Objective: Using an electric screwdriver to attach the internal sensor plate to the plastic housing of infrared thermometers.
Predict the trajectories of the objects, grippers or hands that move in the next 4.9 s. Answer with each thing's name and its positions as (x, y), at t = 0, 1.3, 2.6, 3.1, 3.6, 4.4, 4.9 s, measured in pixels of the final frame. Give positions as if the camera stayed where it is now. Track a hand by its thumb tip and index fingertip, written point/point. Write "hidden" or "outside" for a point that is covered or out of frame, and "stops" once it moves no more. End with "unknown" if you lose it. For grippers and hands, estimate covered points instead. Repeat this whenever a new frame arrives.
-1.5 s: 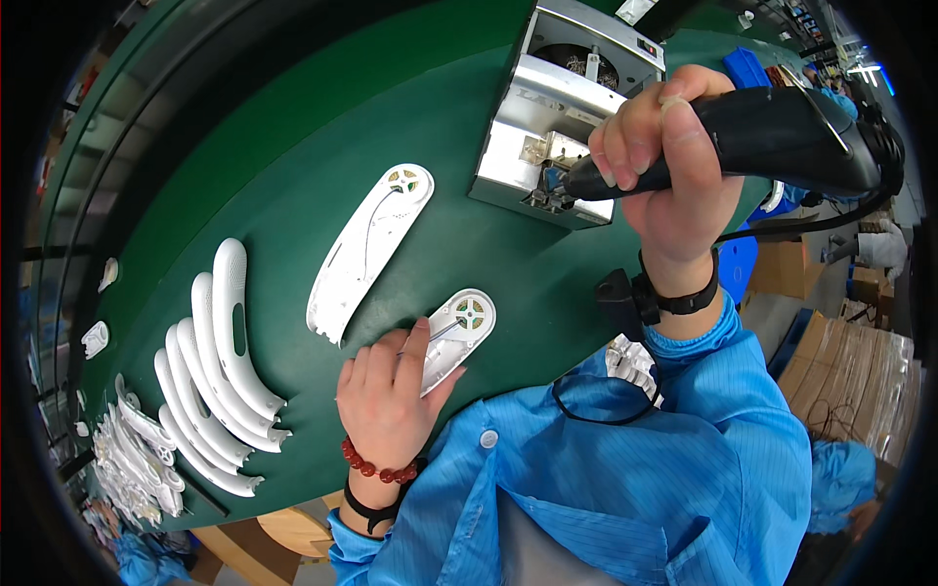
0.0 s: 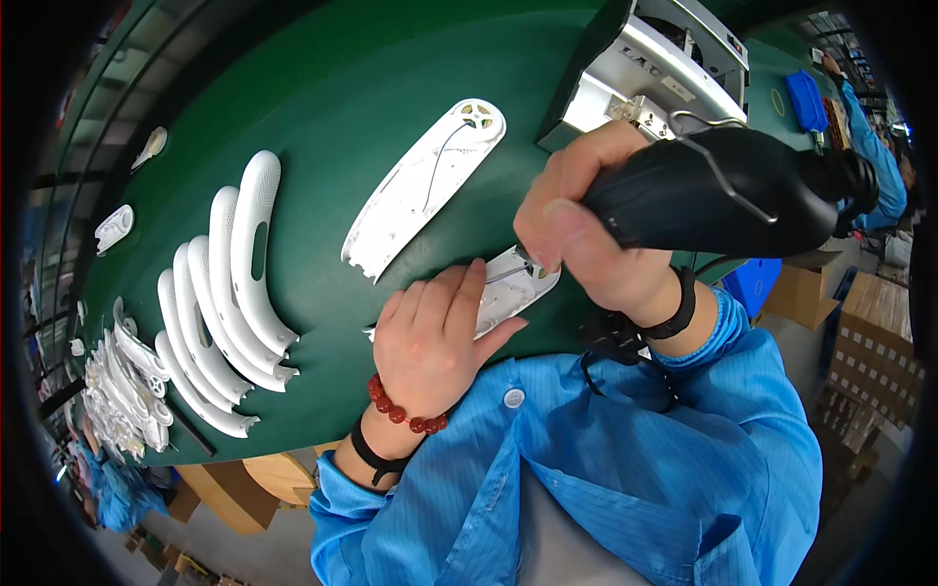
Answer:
black electric screwdriver: (703, 193) (799, 142) (772, 312) (818, 157) (772, 204) (663, 258) (735, 289)
white thermometer housing with sensor plate: (498, 290) (501, 291) (503, 289) (506, 287) (496, 289) (481, 300) (490, 318)
left hand: (506, 323)/(478, 265) (500, 326)/(474, 268) (497, 325)/(473, 265) (504, 326)/(479, 264) (503, 323)/(477, 263) (506, 319)/(472, 247) (507, 343)/(477, 273)
right hand: (533, 217)/(554, 194) (738, 107)/(734, 93) (628, 336)/(664, 278) (774, 120)/(776, 98) (746, 169)/(734, 153) (536, 285)/(560, 222) (579, 338)/(606, 267)

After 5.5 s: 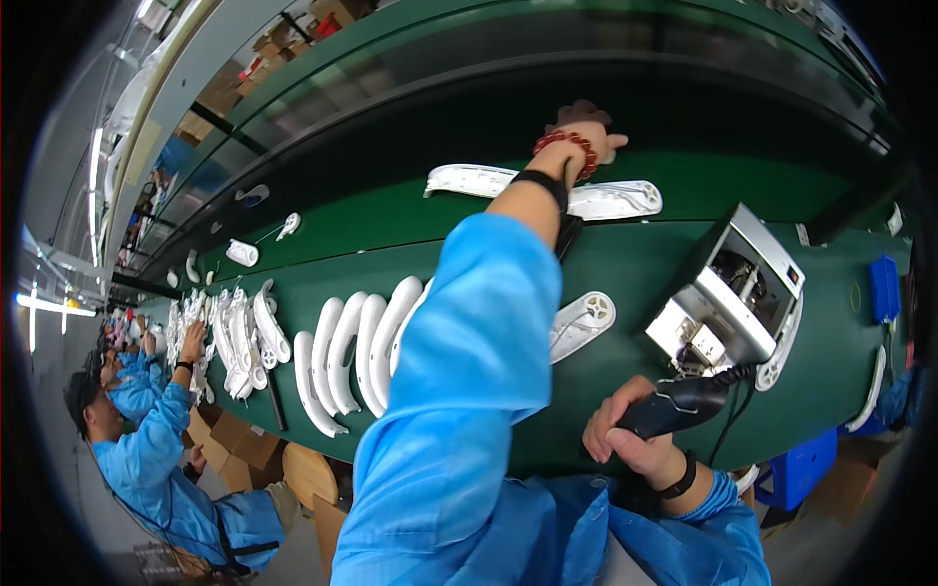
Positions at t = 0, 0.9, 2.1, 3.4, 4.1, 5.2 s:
black electric screwdriver: (671, 409) (643, 396) (827, 434) (696, 402) (689, 404) (784, 367)
white thermometer housing with sensor plate: (569, 331) (569, 331) (580, 428) (568, 421) stops
white curved thermometer housing: (476, 180) (323, 193) hidden hidden hidden hidden
left hand: (625, 146)/(608, 144) (354, 189)/(340, 188) (555, 458)/(585, 401) (560, 447)/(558, 393) (558, 445)/(560, 393) (555, 444)/(551, 395)
right hand: (607, 438)/(620, 415) (602, 418)/(611, 399) (818, 411)/(822, 392) (640, 392)/(655, 368) (635, 394)/(647, 377) (768, 344)/(763, 327)

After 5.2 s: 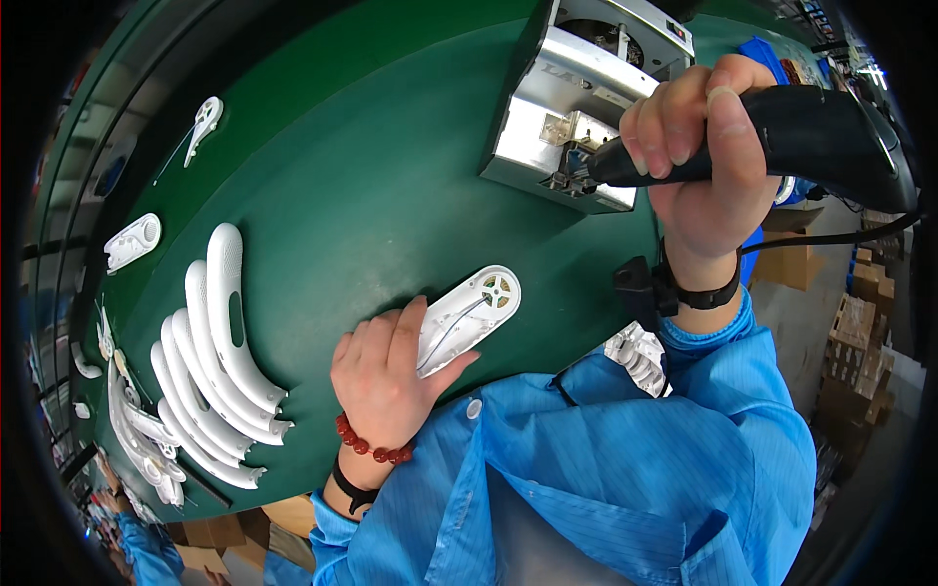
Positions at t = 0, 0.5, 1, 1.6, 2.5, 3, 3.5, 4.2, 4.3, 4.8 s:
black electric screwdriver: (769, 142) (726, 238) (671, 303) (730, 335) (740, 170) (645, 280) (629, 274) (612, 244) (568, 233) (488, 253)
white thermometer housing with sensor plate: (454, 322) (455, 319) (454, 321) (461, 319) (454, 322) (452, 325) (445, 329) (315, 292) (223, 170) (191, 161)
left hand: (461, 355)/(419, 303) (463, 353)/(421, 299) (464, 354)/(421, 299) (467, 351)/(427, 297) (463, 354)/(419, 300) (465, 353)/(426, 297) (462, 349)/(422, 296) (322, 338)/(286, 252) (238, 208)/(196, 153) (302, 62)/(276, 16)
right hand: (726, 111)/(707, 86) (673, 229)/(664, 200) (567, 352)/(575, 287) (643, 385)/(665, 316) (680, 145)/(671, 128) (486, 346)/(499, 276) (435, 341)/(465, 289) (717, 303)/(620, 208) (604, 241)/(555, 216) outside

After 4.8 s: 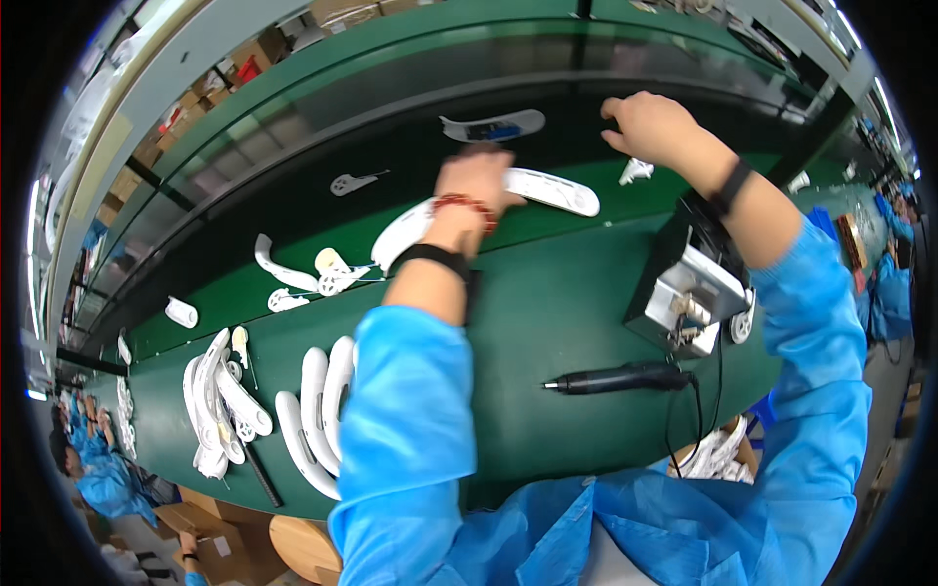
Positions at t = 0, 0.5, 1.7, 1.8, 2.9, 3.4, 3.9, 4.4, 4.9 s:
white curved thermometer housing: (542, 188) (446, 204) (312, 265) (306, 273) (216, 421) hidden hidden hidden hidden
white housing with blue battery: (494, 127) (494, 127) (391, 210) (386, 211) (259, 411) stops
white curved thermometer housing: (281, 268) (281, 268) (281, 268) (281, 268) (281, 268) (281, 268) (429, 225) (308, 230) (216, 394)
white sensor plate with wire: (636, 171) hidden (423, 226) (419, 232) hidden (281, 466) stops
bunch of white sensor plates with wires: (337, 272) (337, 272) (337, 272) (337, 272) (337, 272) (337, 272) (474, 237) (465, 233) (273, 291)
white sensor plate with wire: (352, 183) (352, 183) (352, 183) (352, 183) (352, 183) (482, 149) (515, 200) (515, 183) hidden
left hand: (518, 202)/(504, 156) (450, 209)/(445, 187) (335, 283)/(321, 258) (336, 281)/(321, 256) (248, 415)/(226, 389) (430, 262)/(422, 234) (454, 228)/(456, 220) (323, 245)/(317, 234) (213, 403)/(202, 395)
right hand: (615, 132)/(620, 122) (654, 183)/(653, 167) (374, 187)/(407, 186) (375, 192)/(411, 189) (265, 322)/(270, 303) (502, 160)/(507, 146) (533, 225)/(528, 190) (538, 201)/(542, 196) (298, 287)/(300, 283)

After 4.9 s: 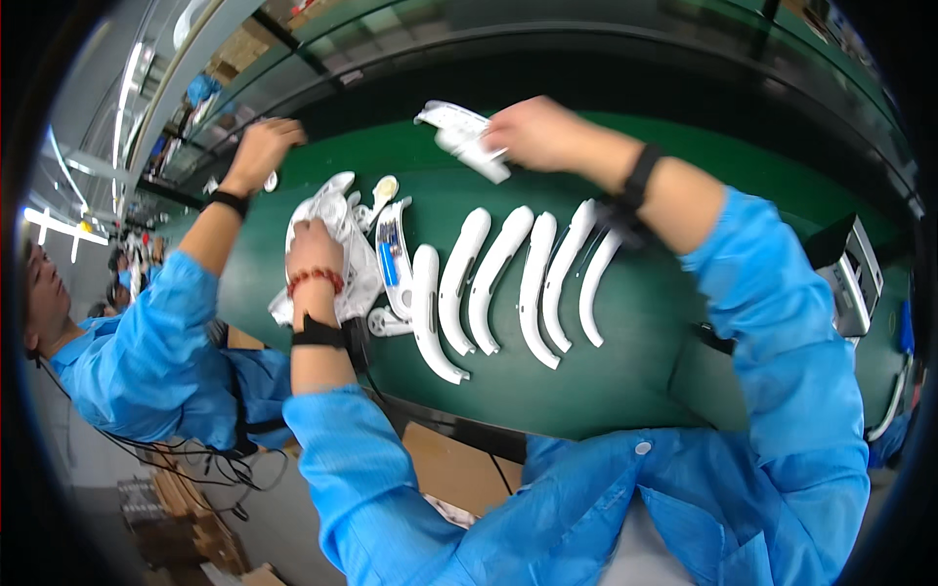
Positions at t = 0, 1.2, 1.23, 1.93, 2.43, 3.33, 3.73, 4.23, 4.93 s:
black electric screwdriver: (742, 352) (742, 352) (742, 352) (822, 408) (895, 350) (858, 370) (850, 361) (845, 347) (897, 341)
white thermometer housing with sensor plate: hidden (665, 303) (666, 303) (696, 356) (713, 370) (721, 378) stops
left hand: (331, 240)/(321, 229) (637, 319)/(646, 303) (639, 324)/(648, 309) (666, 359)/(676, 341) (684, 365)/(695, 346) (686, 368)/(693, 345) (688, 369)/(695, 344) (691, 370)/(699, 344) (700, 377)/(712, 350)
right hand: (494, 145)/(493, 144) (808, 405)/(797, 383) (808, 398)/(799, 377) (793, 402)/(811, 363) (878, 322)/(882, 317) (831, 348)/(837, 333) (812, 338)/(821, 328) (799, 324)/(802, 323) (885, 317)/(883, 314)

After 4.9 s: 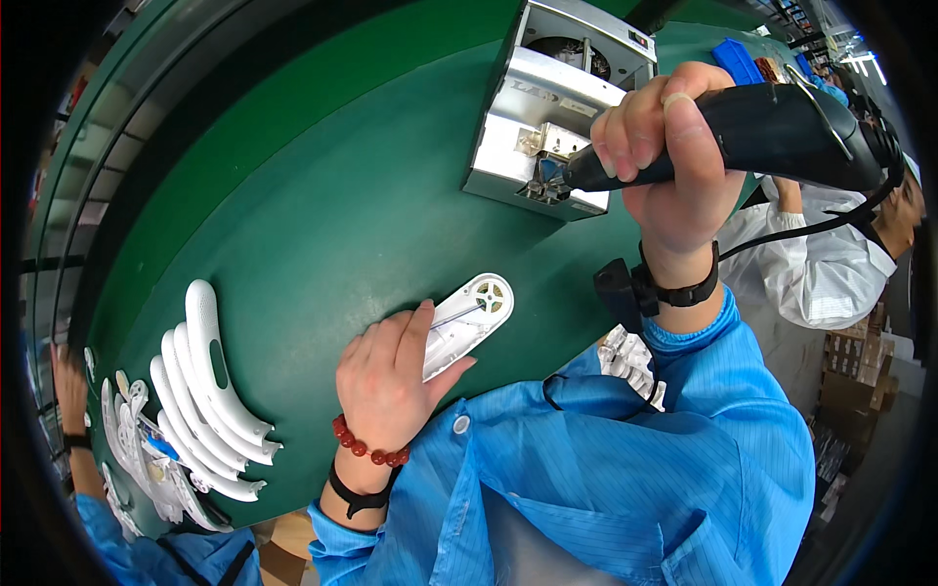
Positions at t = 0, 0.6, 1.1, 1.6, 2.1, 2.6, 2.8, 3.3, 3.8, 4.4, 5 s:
black electric screwdriver: (740, 138) (702, 207) (648, 307) (639, 307) (724, 294) (733, 138) (726, 139) (633, 310) (586, 285) (595, 310) (621, 310)
left hand: (424, 348)/(409, 316) (425, 349)/(406, 316) (426, 352)/(406, 317) (429, 351)/(407, 314) (441, 351)/(420, 312) (444, 356)/(425, 312) (445, 357)/(427, 314) (435, 349)/(407, 306) (434, 344)/(404, 302) (427, 343)/(395, 296) (445, 350)/(413, 300)
right hand: (678, 105)/(671, 101) (633, 187)/(628, 172) (571, 334)/(572, 283) (552, 338)/(561, 294) (680, 309)/(678, 272) (668, 108)/(662, 98) (658, 109)/(653, 104) (584, 332)/(577, 275) (499, 324)/(493, 274) (590, 323)/(555, 280) (584, 328)/(553, 286)

